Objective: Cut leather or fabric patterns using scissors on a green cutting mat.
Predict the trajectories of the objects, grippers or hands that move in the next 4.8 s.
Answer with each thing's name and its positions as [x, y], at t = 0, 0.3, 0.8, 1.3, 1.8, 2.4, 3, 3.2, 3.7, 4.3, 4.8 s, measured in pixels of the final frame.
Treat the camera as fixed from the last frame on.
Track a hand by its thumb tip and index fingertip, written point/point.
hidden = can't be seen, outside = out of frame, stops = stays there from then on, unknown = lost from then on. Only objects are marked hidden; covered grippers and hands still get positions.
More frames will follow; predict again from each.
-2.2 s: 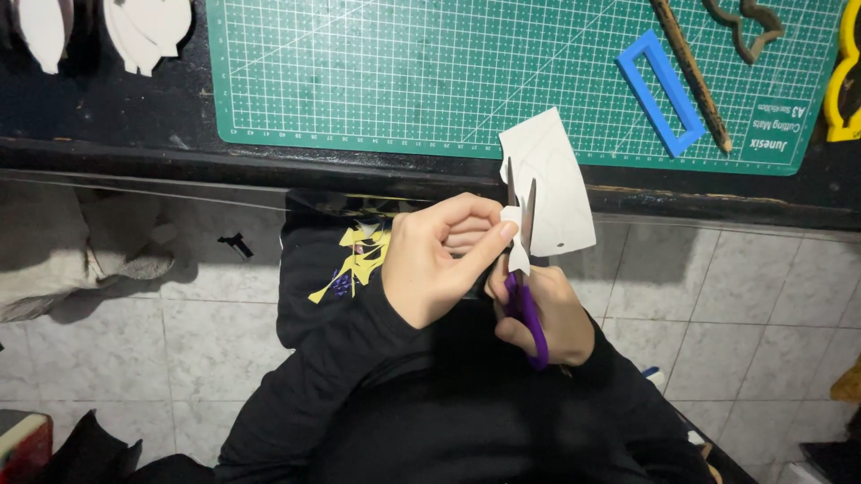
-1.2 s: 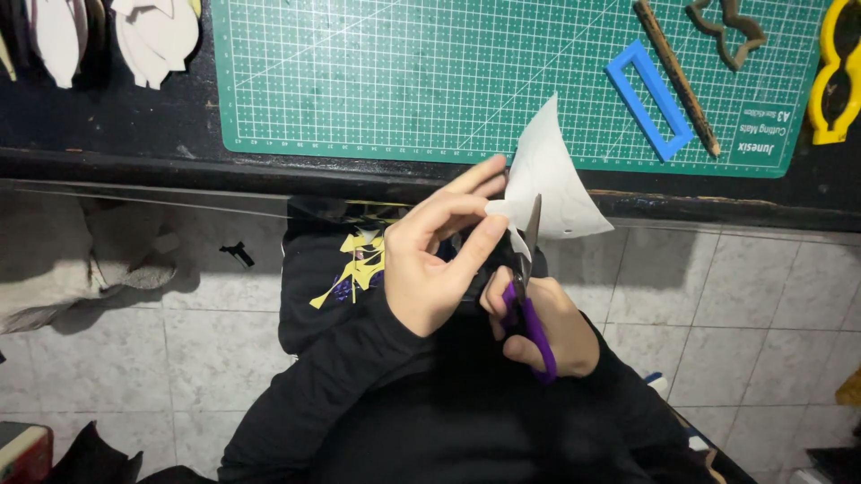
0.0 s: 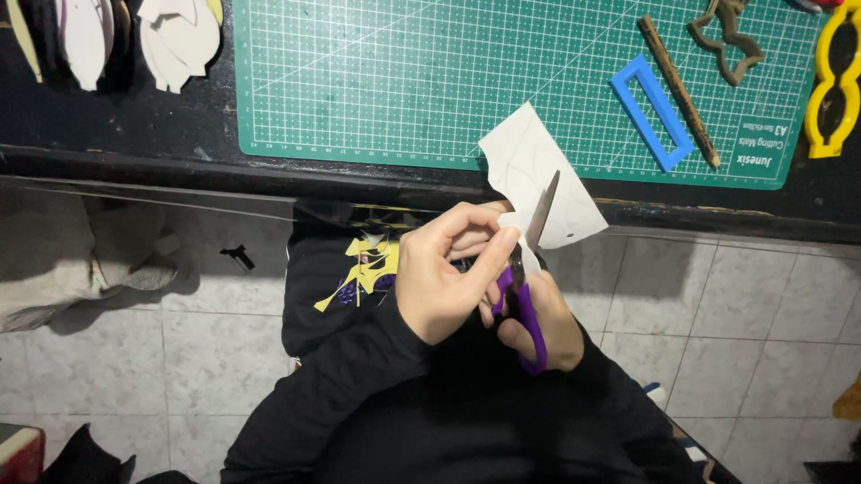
purple-handled scissors: [519, 273] [521, 276] [524, 277] [524, 276] [533, 274] [536, 276] [540, 274] [541, 273] [555, 206] [555, 188] [552, 188]
white fabric sheet with traced patterns and a hole: [540, 179] [535, 177] [541, 181] [544, 185] [553, 192] [549, 205] [546, 208] [542, 207] [526, 105] [496, 101] [491, 107]
small white bow-shaped cutout: [521, 239] [519, 241] [522, 247] [516, 248] [517, 253] [514, 259] [511, 265] [506, 265] [494, 178] [489, 172] [488, 172]
left hand: [511, 239]/[511, 229] [509, 235]/[509, 220] [513, 240]/[513, 230] [508, 240]/[507, 233] [511, 238]/[511, 230] [510, 243]/[508, 242] [507, 246]/[503, 250] [506, 248]/[504, 249] [491, 170]/[482, 172] [482, 159]/[488, 151] [483, 157]/[494, 143]
right hand: [503, 336]/[492, 308] [501, 337]/[496, 312] [514, 337]/[496, 308] [507, 337]/[523, 318] [512, 332]/[522, 310] [525, 338]/[538, 319] [526, 340]/[543, 316] [540, 341]/[554, 314] [577, 286]/[561, 268] [582, 259]/[575, 244] [575, 275]/[578, 242]

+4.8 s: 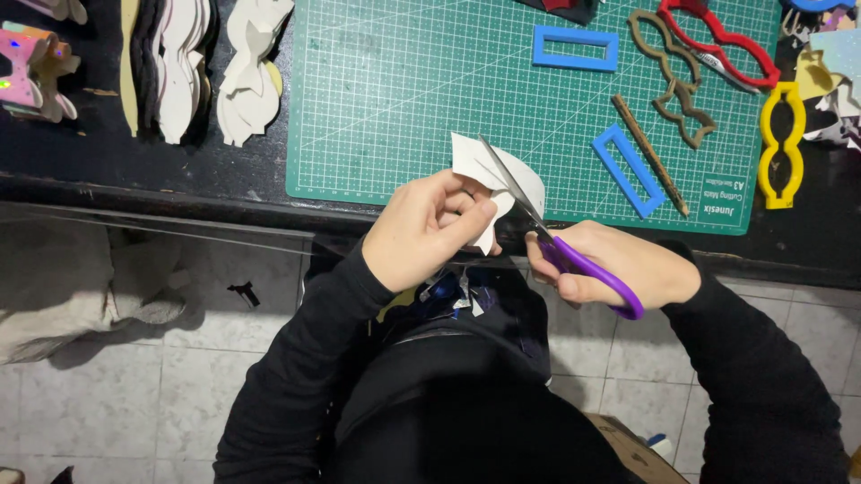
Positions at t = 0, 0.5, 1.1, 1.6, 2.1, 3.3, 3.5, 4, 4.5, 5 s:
purple-handled scissors: [543, 231] [541, 229] [555, 253] [592, 214] [580, 217] [519, 300] [520, 301] [519, 302] [521, 300] [511, 302]
white fabric sheet with traced patterns and a hole: [499, 169] [501, 165] [486, 192] stops
small white bow-shaped cutout: [494, 219] [495, 219] [438, 224] [511, 249] [495, 253] [488, 259] [488, 259] [489, 260] [492, 264] [480, 271]
left hand: [491, 207]/[498, 199] [492, 210]/[499, 199] [433, 226]/[434, 220] [487, 253]/[493, 245] [504, 280]/[508, 244] [499, 264]/[499, 256] [500, 264]/[499, 256] [501, 265]/[501, 257] [504, 268]/[502, 260] [497, 266]/[493, 263]
right hand: [566, 292]/[566, 277] [554, 283]/[557, 273] [617, 291]/[579, 307] [528, 255]/[537, 242] [525, 253]/[526, 252] [494, 370]/[506, 325] [495, 364]/[511, 333] [494, 363]/[514, 337] [496, 360]/[515, 331] [493, 364]/[505, 337]

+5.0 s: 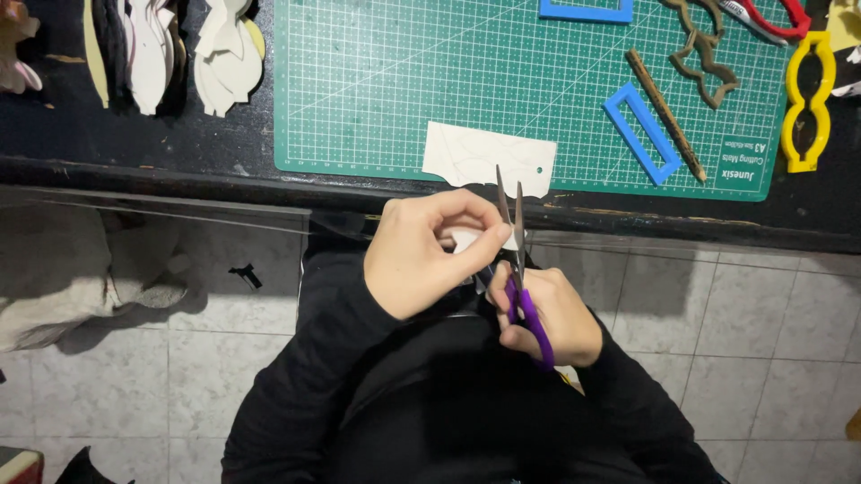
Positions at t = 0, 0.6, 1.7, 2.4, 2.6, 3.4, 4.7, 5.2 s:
purple-handled scissors: [518, 273] [502, 278] [541, 262] [578, 243] [592, 243] [654, 187] [589, 199] [539, 244]
white fabric sheet with traced patterns and a hole: [490, 157] [490, 157] [490, 157] [490, 157] [490, 157] [497, 164] [495, 99] [509, 112]
small white bow-shaped cutout: [484, 239] [476, 254] [354, 169] hidden hidden hidden hidden hidden
left hand: [502, 234]/[499, 231] [486, 247]/[482, 245] [339, 169]/[332, 158] [227, 31]/outside [249, 33]/outside [476, 189]/[483, 138] [516, 170]/[477, 184] [528, 182]/[462, 195]
right hand: [498, 338]/[511, 309] [484, 339]/[491, 312] [510, 315]/[525, 304] [541, 298]/[547, 281] [554, 292]/[557, 274] [583, 205]/[593, 198] [544, 224]/[554, 234] [515, 313]/[514, 278]

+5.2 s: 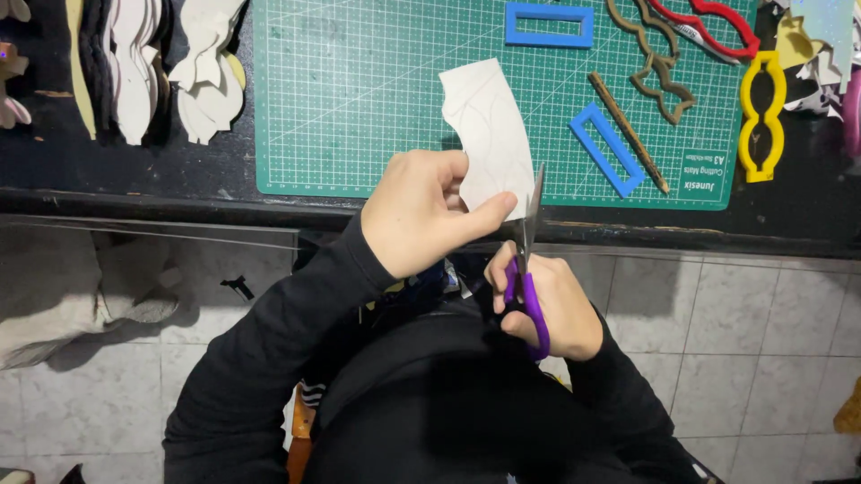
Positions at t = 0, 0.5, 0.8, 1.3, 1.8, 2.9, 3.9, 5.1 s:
white fabric sheet with traced patterns and a hole: [488, 140] [499, 138] [497, 139] [498, 141] [502, 141] [484, 157] [484, 148] [492, 160]
left hand: [510, 202]/[451, 215] [517, 211]/[449, 222] [517, 210]/[448, 224] [515, 212]/[449, 225] [516, 216]/[462, 233] [515, 216]/[468, 240] [507, 211]/[451, 215] [510, 225]/[482, 167]

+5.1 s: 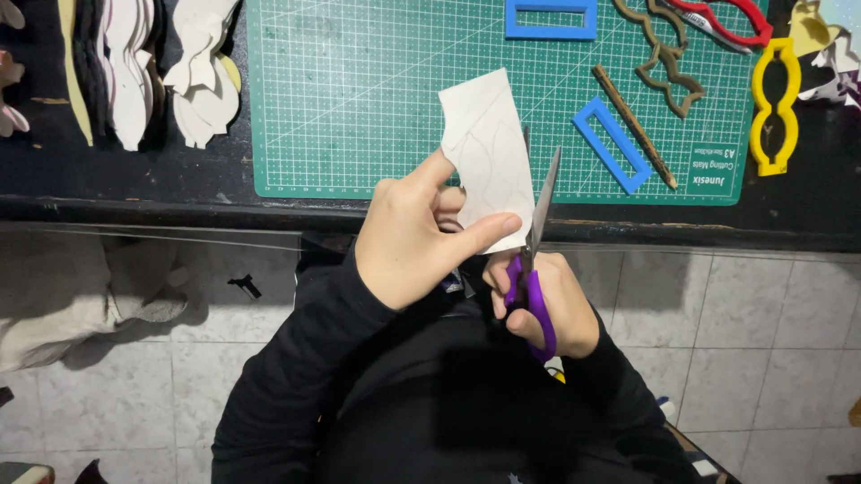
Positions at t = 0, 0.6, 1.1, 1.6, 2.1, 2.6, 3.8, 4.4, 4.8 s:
white fabric sheet with traced patterns and a hole: [488, 159] [508, 156] [516, 162] [513, 169] [526, 177] [525, 179] [527, 179] [530, 191] [525, 189]
left hand: [512, 223]/[484, 161] [510, 219]/[477, 124] [518, 224]/[494, 131] [519, 231]/[494, 124] [516, 222]/[500, 114] [515, 225]/[501, 116] [519, 208]/[503, 163] [530, 224]/[509, 228] [527, 222]/[507, 228]
right hand: [512, 327]/[512, 295] [512, 330]/[518, 302] [518, 326]/[522, 300] [517, 325]/[529, 303] [530, 331]/[528, 299] [520, 332]/[535, 306] [522, 326]/[536, 304] [526, 319]/[507, 296] [519, 312]/[509, 291]

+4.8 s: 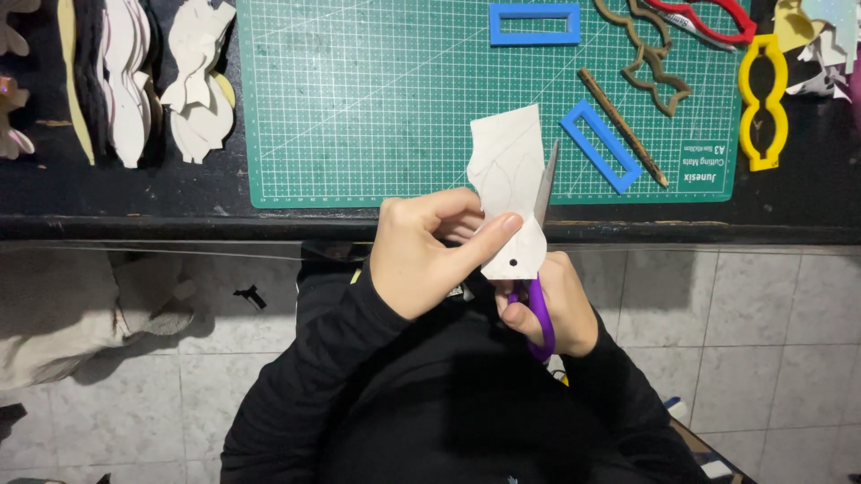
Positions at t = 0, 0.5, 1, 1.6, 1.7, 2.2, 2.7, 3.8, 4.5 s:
white fabric sheet with traced patterns and a hole: [509, 191] [503, 200] [506, 210] [502, 210] [501, 211] [506, 215] [497, 214] [495, 219] [501, 226]
left hand: [511, 224]/[493, 231] [513, 205]/[501, 197] [517, 216]/[505, 212] [512, 216]/[504, 209] [511, 215]/[502, 206] [515, 220]/[507, 212] [509, 215]/[506, 200] [506, 218]/[503, 211] [511, 218]/[510, 202]
right hand: [508, 313]/[503, 293] [500, 312]/[507, 292] [509, 317]/[479, 232] [509, 314]/[481, 241] [512, 314]/[486, 246] [519, 317]/[487, 245] [505, 318]/[503, 309] [508, 316]/[500, 282] [513, 315]/[500, 280]

